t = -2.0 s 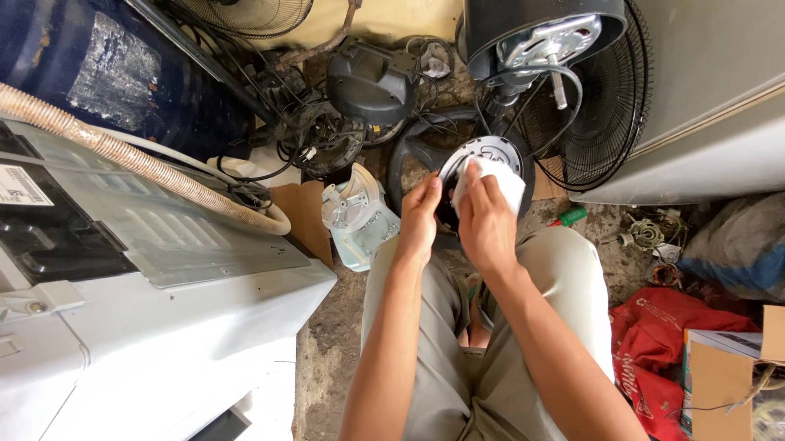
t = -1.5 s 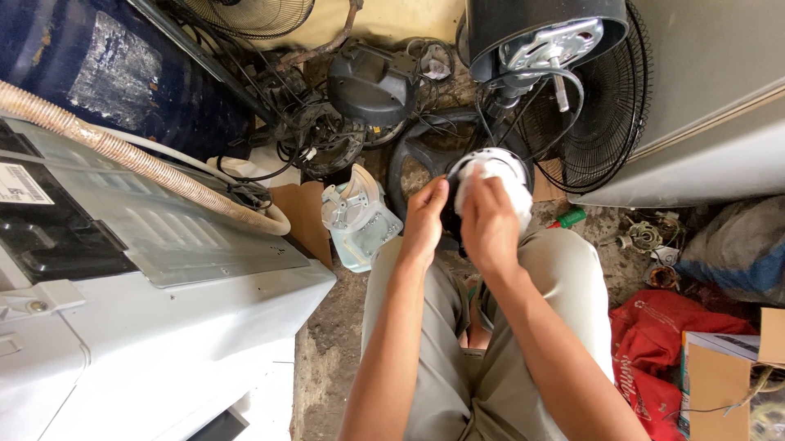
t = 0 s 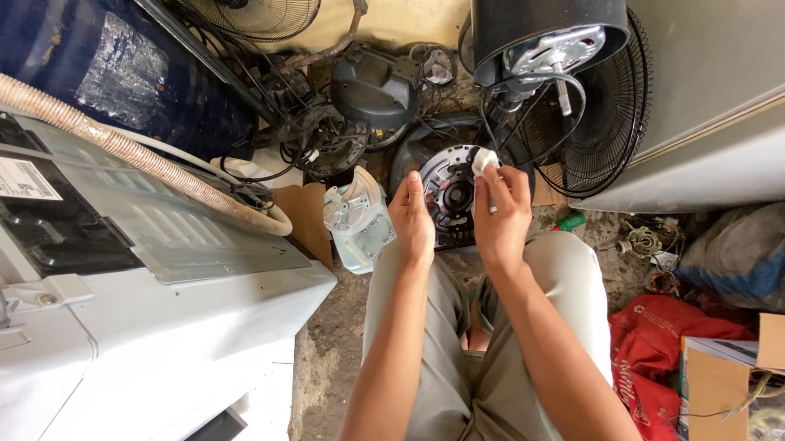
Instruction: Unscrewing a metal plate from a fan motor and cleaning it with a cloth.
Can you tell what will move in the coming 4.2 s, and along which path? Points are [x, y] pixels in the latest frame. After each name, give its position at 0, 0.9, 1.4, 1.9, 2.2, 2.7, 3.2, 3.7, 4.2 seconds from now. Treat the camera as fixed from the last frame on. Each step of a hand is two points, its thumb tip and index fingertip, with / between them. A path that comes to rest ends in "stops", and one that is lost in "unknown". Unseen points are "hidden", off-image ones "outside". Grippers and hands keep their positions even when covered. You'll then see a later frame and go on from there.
round black perforated plate: [457, 194] [464, 199] [462, 203] [465, 205] [460, 203] [467, 204] [457, 182] [445, 181] [438, 176]
white cloth: [485, 162] [490, 163] [489, 165] [495, 166] [484, 173] [482, 175] [437, 200] [467, 179] [438, 199]
left hand: [413, 181]/[431, 191] [432, 175]/[441, 187] [432, 177]/[440, 193] [438, 179]/[445, 193] [425, 173]/[436, 186] [447, 180]/[453, 193] [410, 168]/[426, 172] [399, 175]/[416, 169] [420, 180]/[436, 176]
right hand: [482, 178]/[485, 168] [488, 178]/[488, 165] [484, 181]/[485, 169] [490, 184]/[489, 171] [483, 189]/[479, 181] [471, 189]/[470, 177] [441, 224]/[431, 207] [467, 200]/[467, 180] [450, 218]/[440, 214]

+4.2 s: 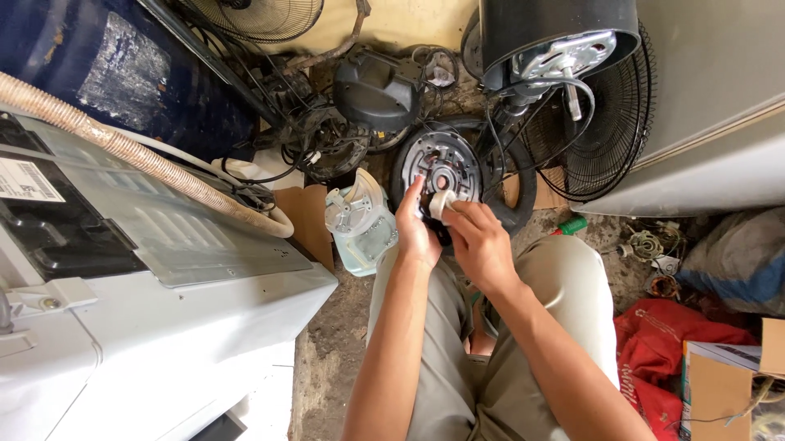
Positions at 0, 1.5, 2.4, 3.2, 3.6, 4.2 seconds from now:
round black perforated plate: [442, 180] [458, 181] [460, 187] [432, 177] [444, 178] [448, 184]
white cloth: [442, 203] [440, 216] [500, 180] [456, 218] [475, 210] [490, 189]
left hand: [424, 184]/[439, 179] [410, 173]/[432, 168] [416, 184]/[439, 189] [389, 183]/[407, 184] [399, 183]/[418, 183] [407, 190]/[425, 189]
right hand: [454, 222]/[444, 218] [445, 231]/[435, 226] [498, 197]/[495, 192] [454, 232]/[453, 227] [477, 227]/[477, 221] [491, 205]/[489, 195]

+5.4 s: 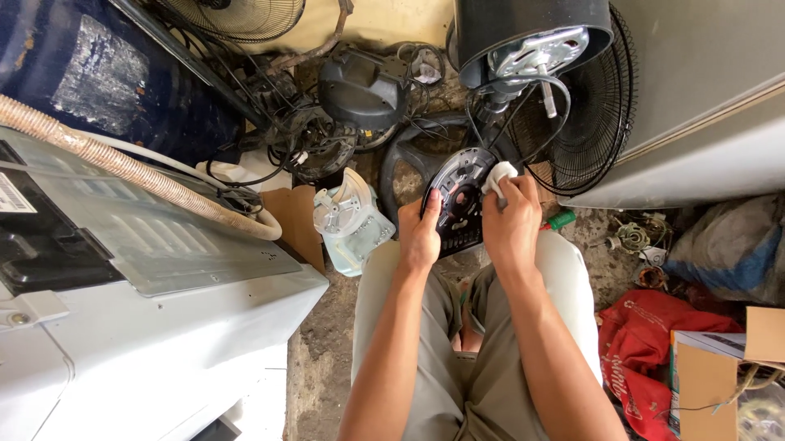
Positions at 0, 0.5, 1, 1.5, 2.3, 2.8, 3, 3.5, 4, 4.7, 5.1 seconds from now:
round black perforated plate: [462, 197] [471, 207] [471, 214] [440, 180] [421, 180] [437, 170] [433, 167] [446, 170] [471, 185] [479, 200] [444, 189]
white cloth: [499, 178] [507, 172] [499, 172] [435, 213] [439, 204] [509, 183] [487, 170] [461, 175] [469, 170] [448, 179] [492, 165]
left hand: [435, 195]/[439, 227] [451, 196]/[445, 233] [457, 196]/[449, 236] [413, 161]/[438, 173] [388, 172]/[399, 169] [396, 173]/[406, 155] [392, 172]/[405, 151] [405, 172]/[423, 154] [434, 179]/[446, 168] [422, 186]/[459, 196] [399, 179]/[412, 174]
right hand: [497, 193]/[496, 184] [506, 186]/[505, 174] [499, 188]/[499, 175] [436, 233]/[433, 221] [445, 222]/[435, 209] [506, 178]/[506, 173] [499, 184]/[496, 174] [463, 193]/[460, 183] [466, 184]/[464, 178] [441, 200]/[436, 192] [497, 176]/[493, 172]

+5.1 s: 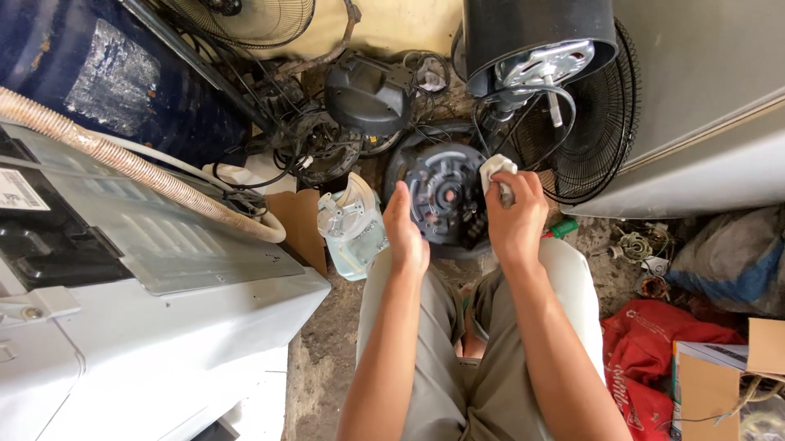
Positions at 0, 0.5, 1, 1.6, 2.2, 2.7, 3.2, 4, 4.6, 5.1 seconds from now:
round black perforated plate: [449, 195] [435, 176] [435, 175] [337, 174] [358, 256] [363, 255] [373, 250] [389, 236] stops
white cloth: [497, 172] [441, 204] [476, 186] [456, 209] [441, 211] [435, 210] [435, 210] [510, 187] [563, 201] [546, 187]
left hand: [404, 184]/[418, 179] [390, 187]/[402, 173] [386, 186]/[396, 172] [306, 189]/[307, 179] [345, 263]/[339, 265] [352, 265]/[351, 266] [357, 265]/[358, 268] [400, 143]/[392, 135] [470, 111]/[462, 101] [497, 98]/[484, 78]
right hand: [501, 182]/[497, 178] [441, 220]/[438, 216] [477, 196]/[476, 192] [463, 217]/[459, 219] [447, 219]/[444, 219] [441, 217]/[436, 218] [441, 217]/[436, 217] [518, 194]/[518, 189] [588, 191]/[574, 202] [562, 179]/[553, 184]

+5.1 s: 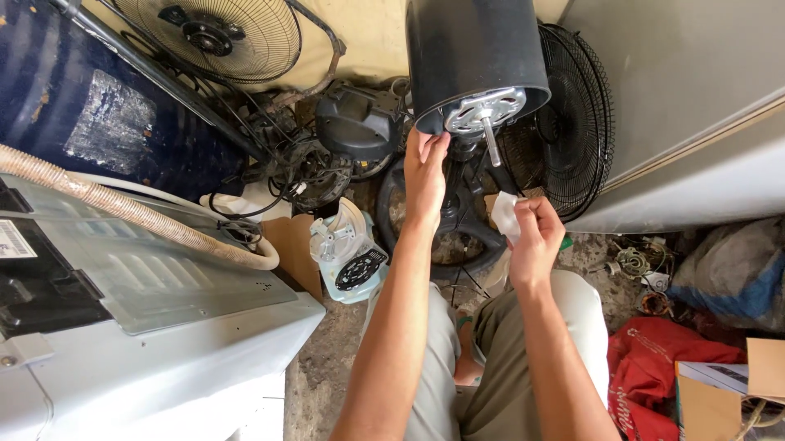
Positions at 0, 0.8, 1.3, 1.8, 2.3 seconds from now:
white cloth: [507, 216] [524, 204] [523, 205] [524, 166] [512, 147]
right hand: [521, 207]/[513, 212] [539, 191]/[531, 198] [539, 192]/[532, 199] [544, 132]/[546, 114] [529, 109]/[536, 129]

